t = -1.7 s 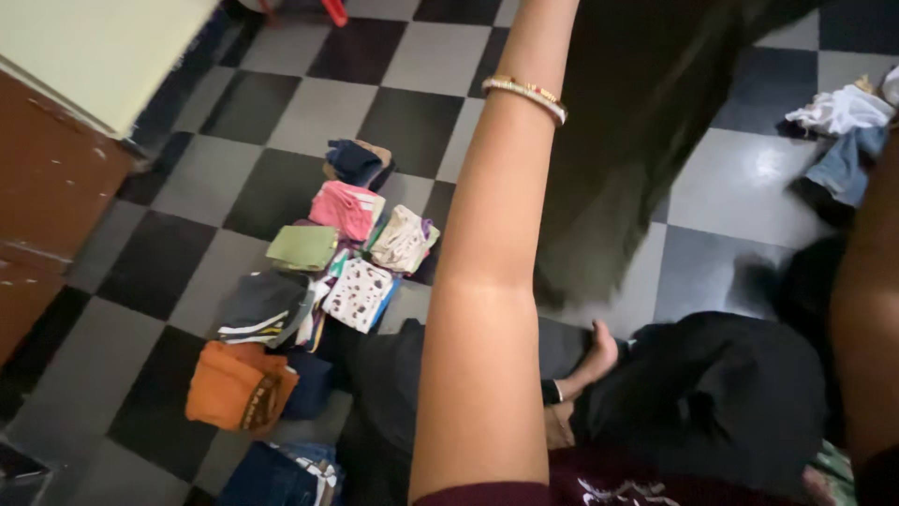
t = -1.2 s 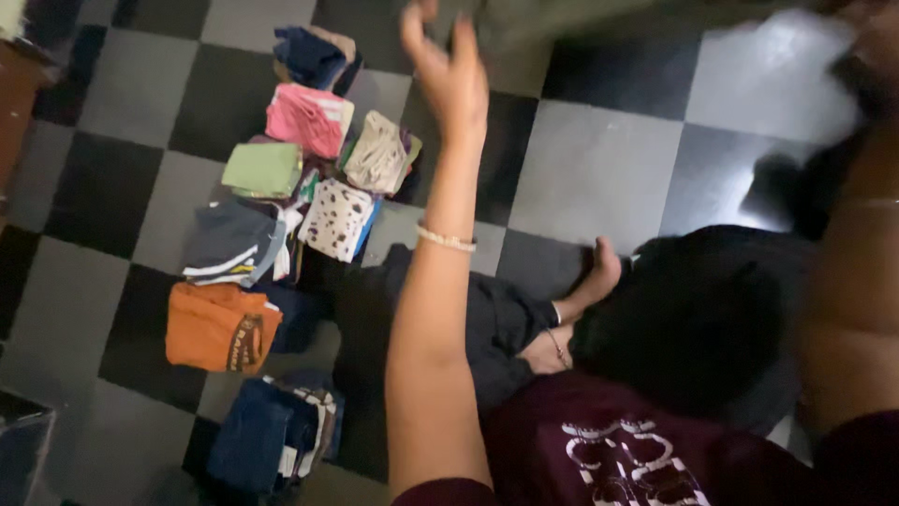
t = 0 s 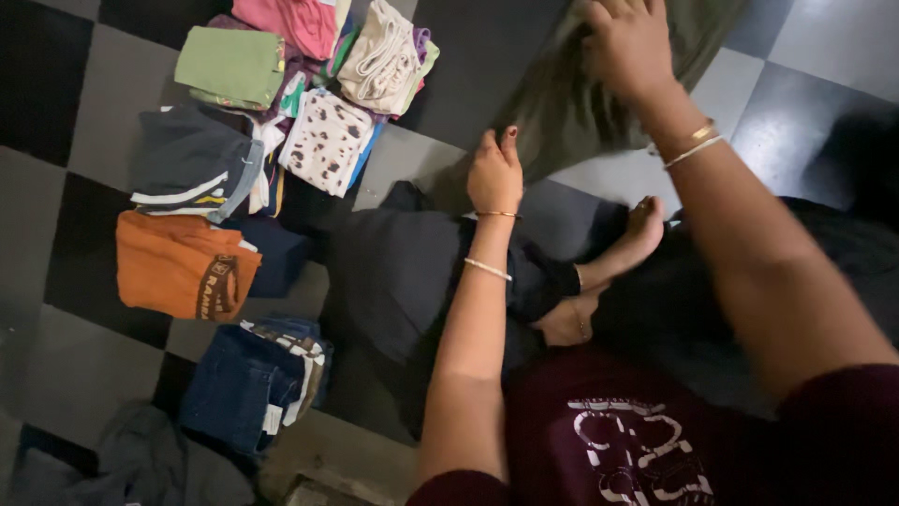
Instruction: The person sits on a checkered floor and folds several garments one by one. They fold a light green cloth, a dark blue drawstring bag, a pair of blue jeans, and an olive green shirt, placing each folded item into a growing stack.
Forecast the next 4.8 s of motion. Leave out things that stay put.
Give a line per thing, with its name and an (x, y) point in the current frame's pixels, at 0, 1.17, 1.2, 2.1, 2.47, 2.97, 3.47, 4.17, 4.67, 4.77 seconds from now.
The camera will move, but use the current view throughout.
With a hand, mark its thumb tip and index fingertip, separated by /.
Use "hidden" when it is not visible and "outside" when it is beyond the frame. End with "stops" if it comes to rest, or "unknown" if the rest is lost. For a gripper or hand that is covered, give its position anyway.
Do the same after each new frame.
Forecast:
olive green shirt: (611, 77) (662, 46) (664, 46) (612, 63) (611, 60) (562, 81) (543, 107) (566, 79) (626, 71) (628, 71)
left hand: (517, 138)/(505, 142) (530, 161)/(505, 156) (527, 157)/(511, 154) unknown
right hand: (599, 43)/(590, 26) (605, 92)/(598, 68) (608, 88)/(599, 69) (653, 105)/(603, 118) (607, 127)/(617, 135) (562, 119)/(564, 123) (524, 96)/(540, 59) (617, 55)/(573, 53) (678, 65)/(680, 73) (666, 81)/(680, 83)

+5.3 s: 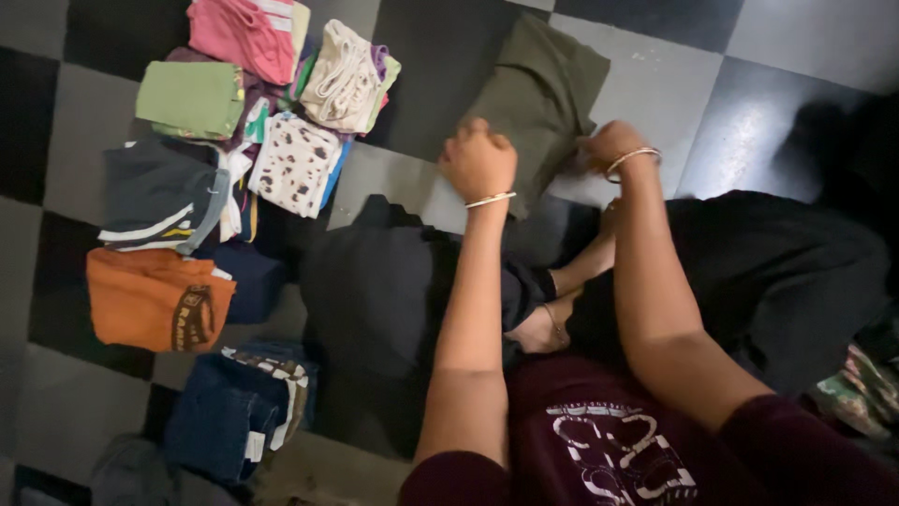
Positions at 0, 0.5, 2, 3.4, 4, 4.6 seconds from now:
olive green shirt: (538, 110) (532, 135) (554, 141) (569, 150) (557, 114) (556, 95)
left hand: (493, 138)/(484, 134) (461, 128)/(457, 141) (545, 144)/(528, 109) (584, 216)/(580, 215) (521, 165)/(508, 155) (518, 130)/(501, 142)
right hand: (589, 127)/(604, 138) (581, 95)/(589, 93) (511, 145)/(512, 109) (629, 145)/(649, 149) (603, 109)/(614, 88) (546, 160)/(546, 114)

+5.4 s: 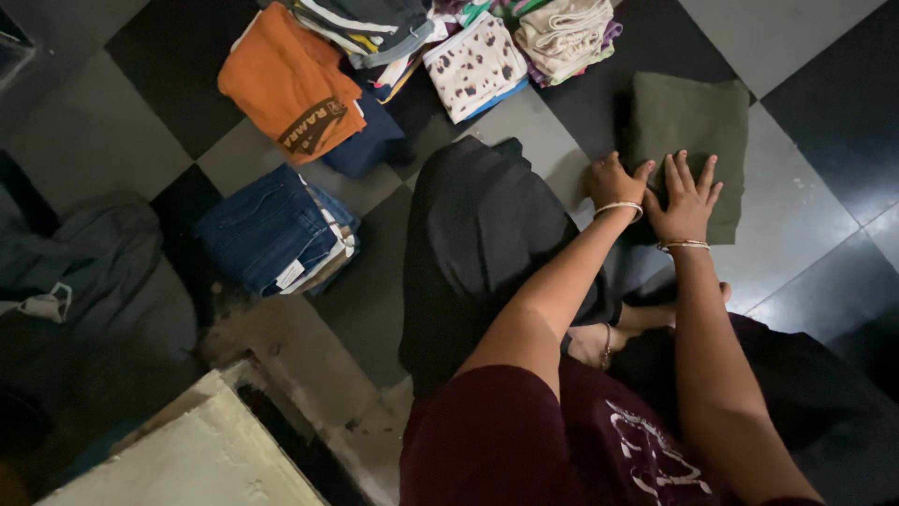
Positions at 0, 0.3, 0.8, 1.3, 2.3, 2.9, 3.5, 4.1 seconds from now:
olive green shirt: (688, 148) (693, 143) (691, 138) (701, 145) (648, 158) (643, 134) (642, 122) (644, 136)
left hand: (655, 161)/(614, 154) (669, 159)/(622, 175) (670, 157)/(631, 165) (683, 156)/(648, 153) (626, 163)/(626, 143) (593, 160)/(569, 139) (578, 145)/(577, 118) (566, 149)/(569, 121)
right hand: (644, 192)/(670, 156) (645, 193)/(672, 153) (641, 196)/(674, 150) (638, 206)/(688, 154) (668, 179)/(661, 181) (654, 187)/(660, 204) (681, 159)/(679, 144) (717, 171)/(715, 161)

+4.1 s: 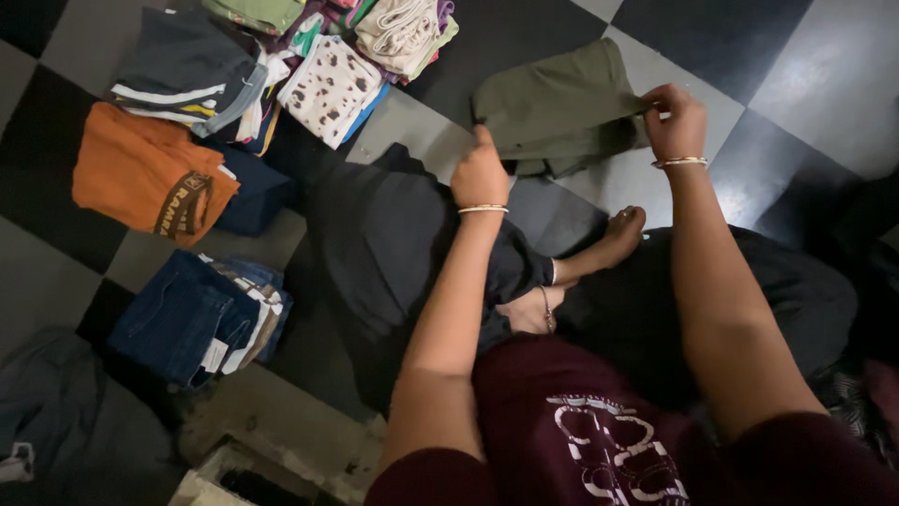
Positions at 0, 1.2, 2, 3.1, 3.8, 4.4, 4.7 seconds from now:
olive green shirt: (558, 108) (552, 127) (560, 119) (556, 126) (555, 130) (555, 135) (554, 141)
left hand: (485, 155)/(478, 126) (469, 82)/(461, 90) (521, 140)/(470, 115) (470, 138)/(469, 124) (469, 131)/(465, 114) (472, 145)/(474, 147) (488, 147)/(482, 147)
right hand: (648, 109)/(642, 101) (594, 65)/(604, 71) (621, 150)/(644, 120) (620, 144)/(627, 148) (636, 135)/(642, 122) (641, 162)/(632, 162) (634, 165)/(639, 170)

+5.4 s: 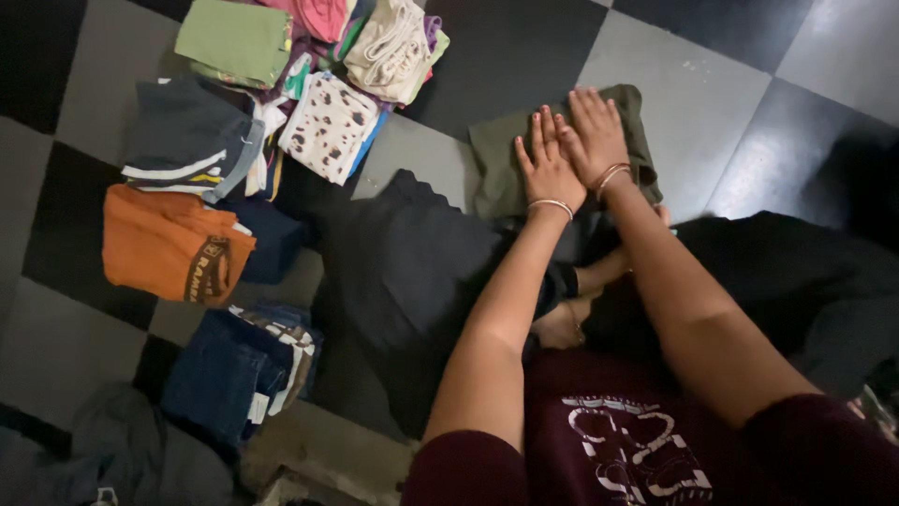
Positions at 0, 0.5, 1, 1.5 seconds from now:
olive green shirt: (562, 155) (568, 155) (580, 165) (639, 121)
left hand: (576, 161)/(555, 114) (583, 165)/(545, 120) (566, 180)/(518, 141) (439, 208)/(400, 200)
right hand: (565, 130)/(575, 92) (612, 108)/(629, 76) (616, 158)/(644, 158) (673, 121)/(723, 86)

